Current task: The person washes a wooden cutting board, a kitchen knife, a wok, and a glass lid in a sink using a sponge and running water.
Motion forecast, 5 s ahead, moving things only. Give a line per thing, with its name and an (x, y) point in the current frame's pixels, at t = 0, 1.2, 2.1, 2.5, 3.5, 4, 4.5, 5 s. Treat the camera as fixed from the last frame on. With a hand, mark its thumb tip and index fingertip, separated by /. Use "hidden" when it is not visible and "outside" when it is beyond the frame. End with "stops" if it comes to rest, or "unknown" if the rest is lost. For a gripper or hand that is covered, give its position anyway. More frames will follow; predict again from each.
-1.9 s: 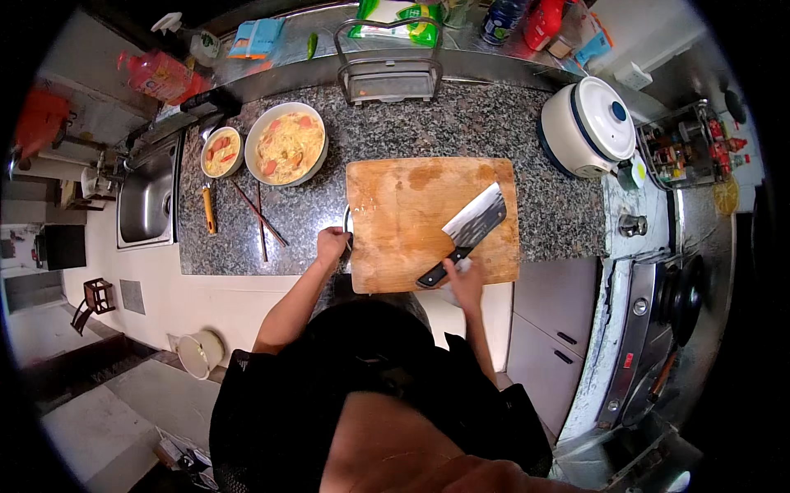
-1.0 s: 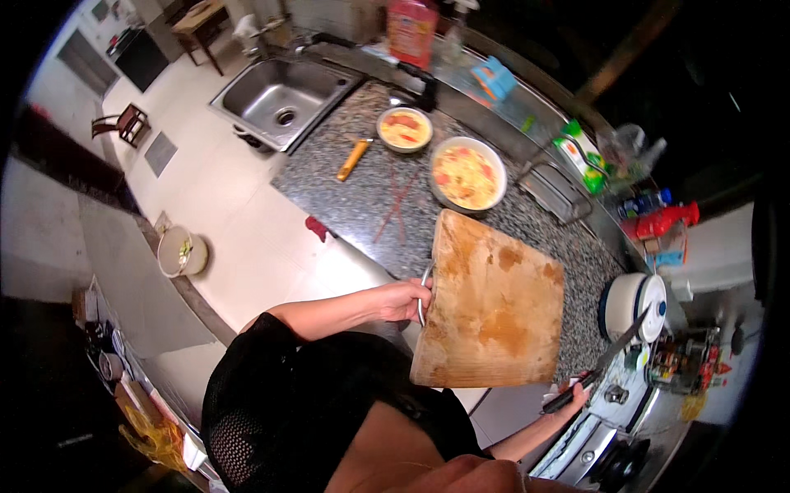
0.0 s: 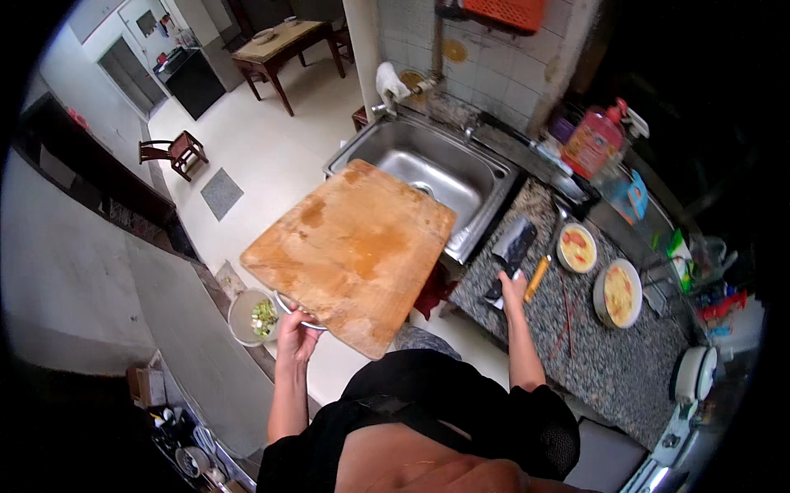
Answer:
wooden cutting board: (352, 253) (379, 176) (375, 184) (374, 181) (371, 159) (368, 155) (370, 150) (372, 145)
black-handled cleaver: (511, 255) (519, 233) stops
white dishcloth: (390, 81) (390, 81) (390, 81) (390, 81) (430, 162) (396, 158) (436, 196) (394, 147)
left hand: (308, 314)/(298, 302) (364, 196)/(371, 189) (370, 210)/(376, 202) (367, 208)/(374, 201) (353, 163)/(354, 153) (348, 144)/(346, 145) unknown
right hand: (502, 273)/(505, 271) (424, 227)/(424, 236) (386, 131)/(401, 123) (373, 126)/(383, 115) (440, 150)/(439, 145) (392, 156)/(398, 150) (434, 197)/(438, 201) (393, 152)/(397, 150)

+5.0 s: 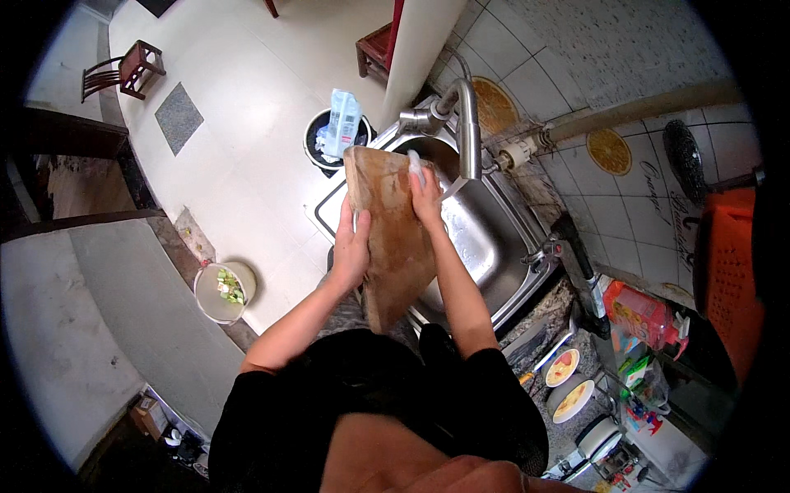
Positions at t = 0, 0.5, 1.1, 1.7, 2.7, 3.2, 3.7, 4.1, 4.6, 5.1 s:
wooden cutting board: (393, 232) (397, 225) (400, 232) (404, 230) (393, 243) (378, 242) (388, 247) (413, 258) stops
white dishcloth: (416, 166) (436, 187) (441, 206) (410, 246) (451, 227) (429, 180) (417, 204) stops
left hand: (366, 212)/(359, 190) (373, 214)/(356, 182) (388, 229)/(364, 188) (395, 227)/(374, 183) (370, 243)/(349, 201) (355, 244)/(330, 206) (339, 252)/(316, 222) (364, 234)/(346, 199) (433, 199)/(441, 210) (409, 147)/(417, 154)
right hand: (413, 179)/(419, 172) (429, 188)/(432, 185) (437, 197)/(447, 195) (403, 251)/(410, 242) (446, 224)/(454, 224) (422, 180)/(428, 175) (434, 189)/(430, 189) (433, 201)/(430, 203) (408, 206)/(419, 210) (423, 200)/(425, 194)

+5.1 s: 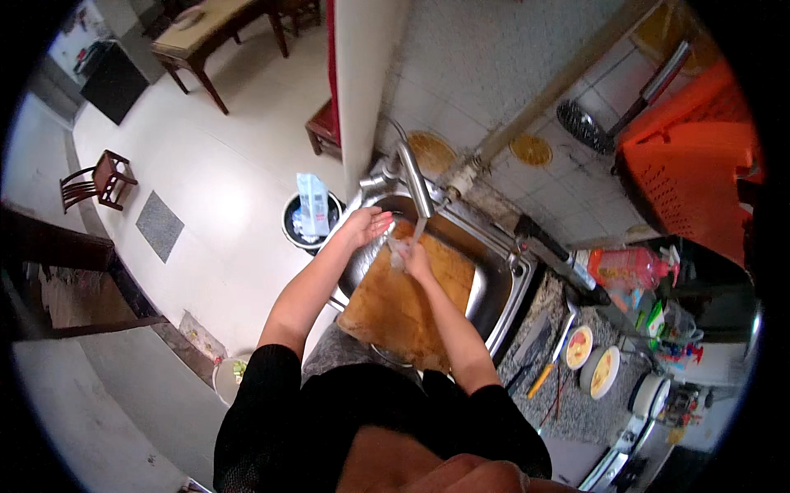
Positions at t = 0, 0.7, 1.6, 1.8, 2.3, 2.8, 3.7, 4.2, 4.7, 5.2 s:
wooden cutting board: (405, 299) (405, 299) (405, 299) (405, 299) (405, 299) (405, 299) (411, 294) (408, 299) (416, 356) (518, 428)
white dishcloth: (400, 251) (415, 284) (436, 281) (431, 276) (432, 293) (433, 288) (414, 187) stops
left hand: (376, 209)/(384, 213) (416, 254)/(430, 271) (447, 296)/(443, 295) (436, 288)/(430, 283) (423, 300)/(420, 289) (415, 296)/(405, 286) (368, 288)/(356, 268) (369, 277)/(364, 280) (365, 352)/(361, 345) (469, 457)/(472, 442)
right hand: (401, 251)/(401, 245) (426, 265)/(421, 269) (434, 258)/(431, 258) (437, 260)/(432, 261) (437, 270)/(436, 271) (452, 283)/(452, 273) (459, 240)/(471, 227) (446, 319)/(451, 325) (458, 388)/(468, 379) (528, 466)/(533, 449)

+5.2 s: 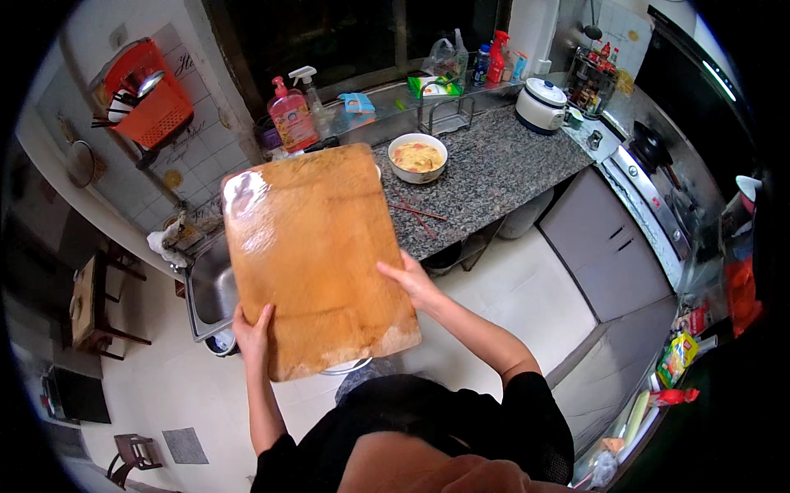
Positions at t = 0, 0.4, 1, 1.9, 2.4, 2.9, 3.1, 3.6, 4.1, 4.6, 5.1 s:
wooden cutting board: (318, 259) (451, 196) (479, 74) (444, 88) (432, 96) (434, 95) stops
black-handled cleaver: (329, 226) (329, 226) (329, 226) (329, 226) (329, 226) (329, 226) (329, 226) (329, 226) (330, 234) (302, 358) (242, 325)
pair of dark red chopsticks: (417, 214) (417, 214) (417, 214) (406, 205) (396, 216) (400, 218) (391, 221) stops
left hand: (271, 308)/(259, 297) (411, 208)/(396, 202) (497, 114)/(493, 117) (430, 221)/(423, 227) (415, 236)/(407, 239) (413, 244)/(407, 245) (406, 246)/(402, 247) (372, 237)/(362, 238) (357, 249)/(353, 254) (349, 365)/(352, 372) (275, 345)/(277, 352)
right hand: (379, 264)/(381, 253) (505, 200)/(503, 197) (507, 46)/(512, 39) (462, 62)/(459, 55) (450, 61)/(446, 54) (459, 59)/(456, 43) (470, 83)/(465, 70) (486, 213)/(478, 205) (460, 236)/(453, 235) (373, 285)/(378, 288) (245, 298)/(245, 302)

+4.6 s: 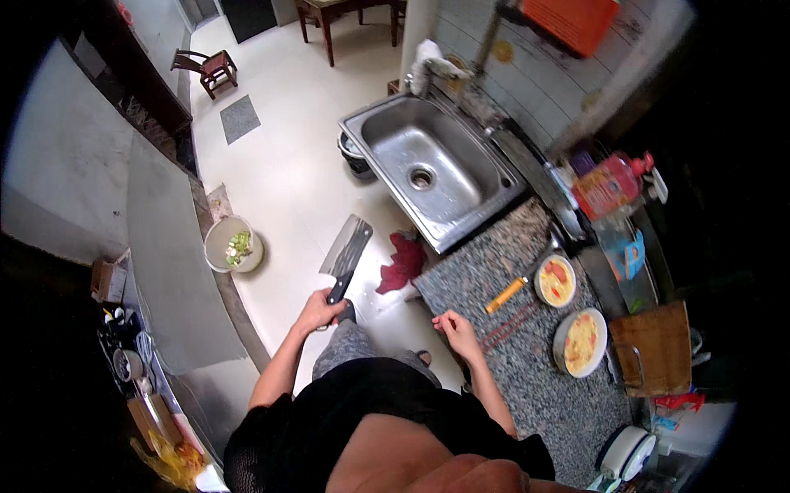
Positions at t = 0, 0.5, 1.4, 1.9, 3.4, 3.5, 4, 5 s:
black-handled cleaver: (346, 255) (369, 178) (415, 141) (419, 148) (416, 135) (416, 135) (399, 116) (399, 118)
white dishcloth: (431, 62) (431, 62) (431, 62) (431, 62) (411, 144) (411, 144) (427, 163) (425, 171)
left hand: (347, 305)/(340, 308) (354, 220)/(349, 222) (394, 163)/(389, 165) (400, 166)/(395, 165) (385, 152)/(387, 150) (385, 152)/(388, 149) (387, 122)/(383, 128) (385, 122)/(375, 125)
right hand: (440, 319)/(437, 323) (401, 174)/(396, 175) (394, 89)/(403, 85) (425, 59)/(435, 47) (408, 142)/(413, 146) (406, 142)/(411, 146) (438, 152)/(441, 160) (431, 158)/(433, 162)

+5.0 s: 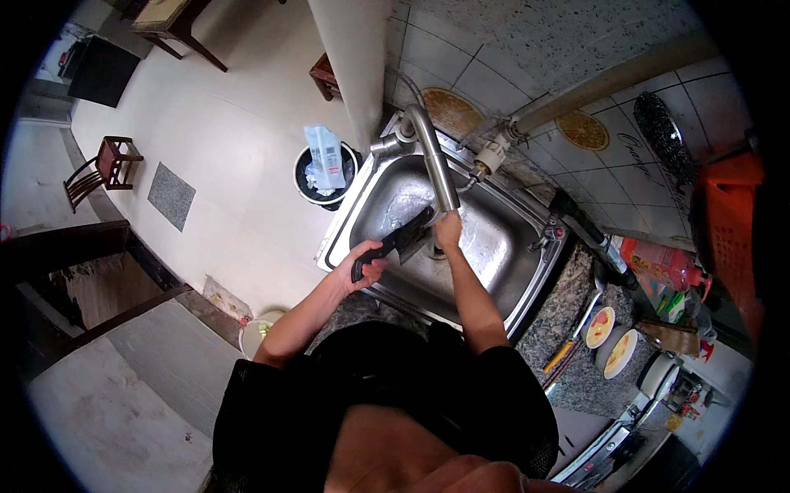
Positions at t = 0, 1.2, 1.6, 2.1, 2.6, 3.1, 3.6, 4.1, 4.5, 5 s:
black-handled cleaver: (401, 239) (382, 232) (449, 263) (512, 379) (607, 408) (667, 368) (660, 340) (652, 341) stops
white dishcloth: (438, 230) (460, 254) (462, 260) stops
left hand: (379, 241)/(372, 259) (379, 248)/(377, 244) (425, 315)/(432, 290) (455, 406)/(461, 401) (532, 420)/(536, 415) (560, 394)/(562, 389) (562, 409)/(562, 405) (557, 411)/(555, 407) (558, 410)/(557, 406) (650, 435)/(651, 415)
right hand: (439, 211)/(442, 211) (444, 243)/(450, 237) (428, 294)/(419, 287) (502, 409)/(512, 399) (592, 428)/(600, 425) (665, 378)/(671, 375) (666, 343)/(671, 338) (662, 345)/(666, 339) (652, 349)/(659, 344) (639, 369)/(646, 365)

